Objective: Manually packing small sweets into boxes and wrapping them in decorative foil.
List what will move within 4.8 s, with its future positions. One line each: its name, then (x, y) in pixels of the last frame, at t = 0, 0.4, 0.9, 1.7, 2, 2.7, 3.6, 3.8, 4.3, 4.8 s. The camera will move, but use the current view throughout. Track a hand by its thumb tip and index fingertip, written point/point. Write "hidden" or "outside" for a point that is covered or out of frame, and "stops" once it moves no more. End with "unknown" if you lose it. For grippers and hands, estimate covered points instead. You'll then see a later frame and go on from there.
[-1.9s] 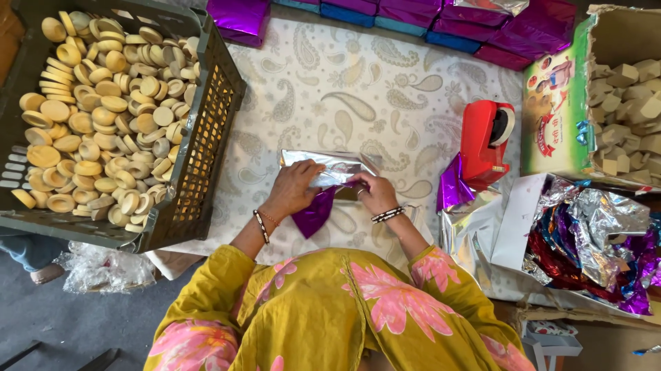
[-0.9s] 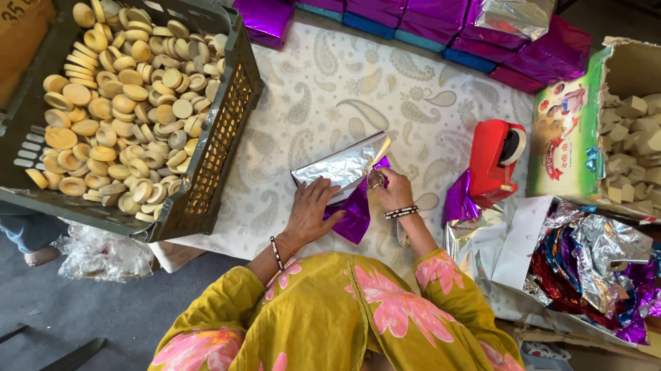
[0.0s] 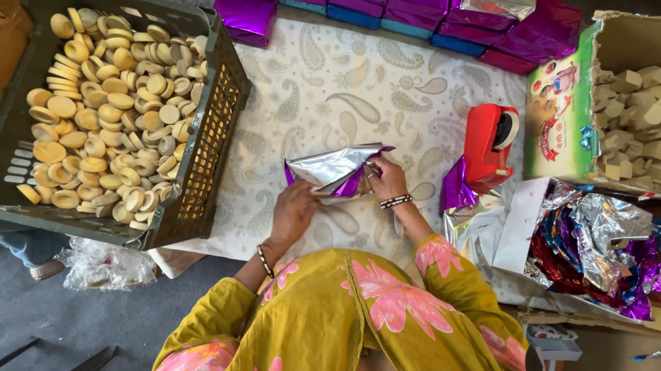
left hand: (315, 204)/(314, 199) (290, 176)/(284, 178) (336, 201)/(343, 185) (333, 196)/(339, 174) (335, 198)/(339, 173) (338, 197)/(339, 175) (330, 179)/(320, 163) (328, 175)/(320, 169) (326, 176)/(306, 158) (324, 172)/(320, 143)
right hand: (366, 168)/(368, 162) (356, 163)/(357, 160) (350, 161)/(360, 159) (357, 140)/(354, 133) (350, 135)/(350, 120) (330, 118)/(334, 120) (350, 196)/(345, 187) (350, 188)/(350, 180) (347, 170)/(339, 144) (345, 173)/(343, 170)

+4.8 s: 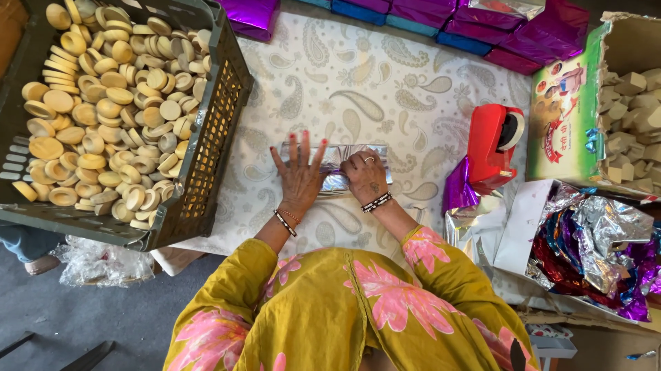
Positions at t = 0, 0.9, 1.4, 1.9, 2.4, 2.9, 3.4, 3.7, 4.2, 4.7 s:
left hand: (326, 168)/(322, 140) (328, 197)/(328, 178) (334, 193)/(334, 179) (338, 190)/(333, 167) (334, 185)/(334, 178) (334, 180)/(333, 174) (328, 168)/(328, 166) (328, 170)/(328, 168) (329, 173)/(330, 169) (329, 175)/(330, 171)
right hand: (347, 170)/(344, 167) (349, 192)/(348, 182) (356, 180)/(355, 167) (351, 186)/(347, 173) (347, 189)/(343, 165) (344, 180)/(341, 166) (343, 178)/(347, 171) (343, 186)/(333, 173) (341, 186)/(334, 177) (340, 186)/(337, 177)

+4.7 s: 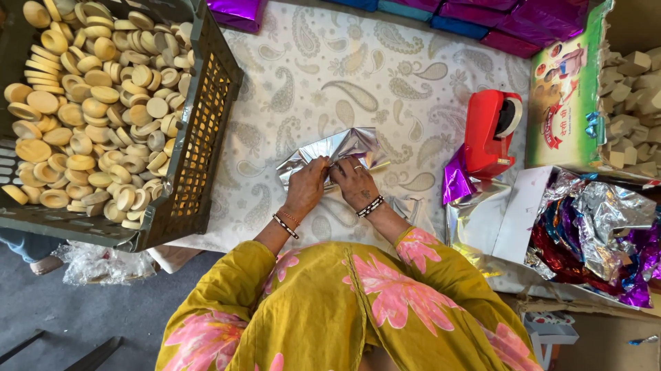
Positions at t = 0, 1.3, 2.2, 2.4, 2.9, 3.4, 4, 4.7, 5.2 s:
left hand: (325, 168)/(326, 163) (331, 185)/(333, 171) stops
right hand: (337, 178)/(333, 170) (354, 180)/(347, 168) (521, 171)/(524, 168) (516, 159)/(519, 158) (507, 154)/(509, 156) (506, 152)/(508, 153) (514, 152)/(514, 152) (502, 171)/(508, 169) (516, 166)/(506, 174)

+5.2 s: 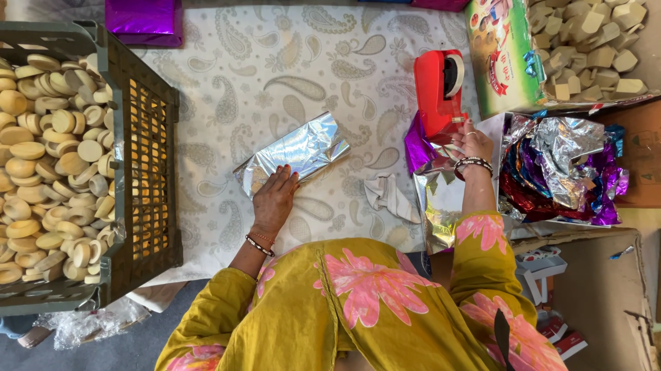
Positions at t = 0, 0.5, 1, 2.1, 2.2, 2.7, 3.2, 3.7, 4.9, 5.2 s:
left hand: (295, 186)/(295, 174) (296, 186)/(295, 174) (296, 185)/(293, 173) (295, 182)/(292, 171) (295, 182)/(291, 170) (296, 182)/(293, 171) (288, 193)/(284, 175) (288, 198)/(273, 171) (309, 176)/(307, 150) (310, 175)/(308, 150)
right hand: (467, 120)/(461, 130) (458, 126)/(457, 129) (459, 135)/(459, 138) (297, 167)/(307, 168) (297, 167)/(308, 169) (314, 171)/(332, 180) (340, 183)/(350, 191) (327, 194)/(335, 194) (396, 145)/(395, 146) (480, 101)/(476, 108)

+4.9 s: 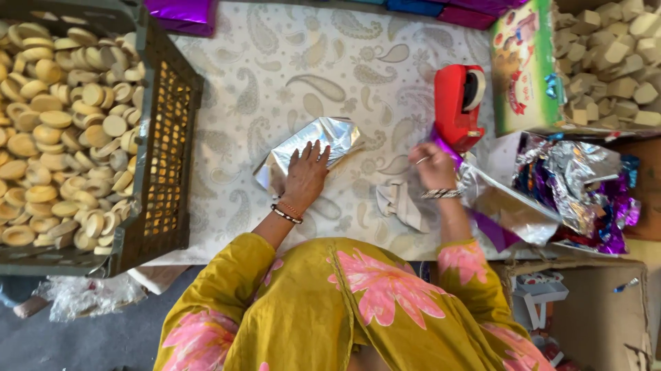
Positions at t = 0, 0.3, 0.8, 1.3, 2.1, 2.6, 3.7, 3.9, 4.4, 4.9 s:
right hand: (414, 150)/(413, 151) (502, 116)/(497, 122) (472, 126)/(476, 126) (482, 120)/(483, 120) (474, 140)/(481, 139) (478, 137)/(478, 143) (359, 142)/(360, 139) (336, 138)/(335, 139) (347, 128)/(348, 130) (337, 137)/(338, 140)

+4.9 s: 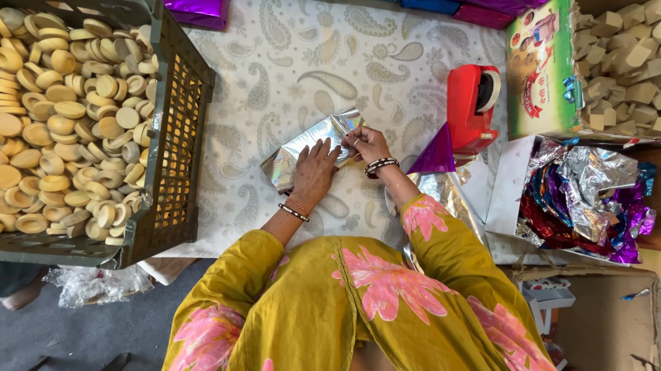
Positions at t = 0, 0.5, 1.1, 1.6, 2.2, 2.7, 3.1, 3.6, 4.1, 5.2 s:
box wrapped in silver and purple foil: (315, 150) (315, 150) (316, 150) (317, 150) (317, 151) (329, 133) stops
left hand: (336, 170)/(338, 145) (336, 169)/(338, 147) (337, 170)/(339, 148) (336, 170)/(339, 149) (307, 188)/(299, 156) (318, 171)/(316, 149) (308, 191)/(310, 168) (300, 188)/(295, 185) (316, 182)/(306, 179) (321, 187)/(321, 161)
right hand: (348, 136)/(348, 139) (346, 141)/(349, 145) (345, 148)/(358, 151) (358, 154)/(370, 157) (337, 177)/(336, 165) (351, 154)/(344, 147) (356, 162)/(354, 153) (376, 169)/(375, 162) (338, 172)/(329, 150) (339, 175)/(331, 152)

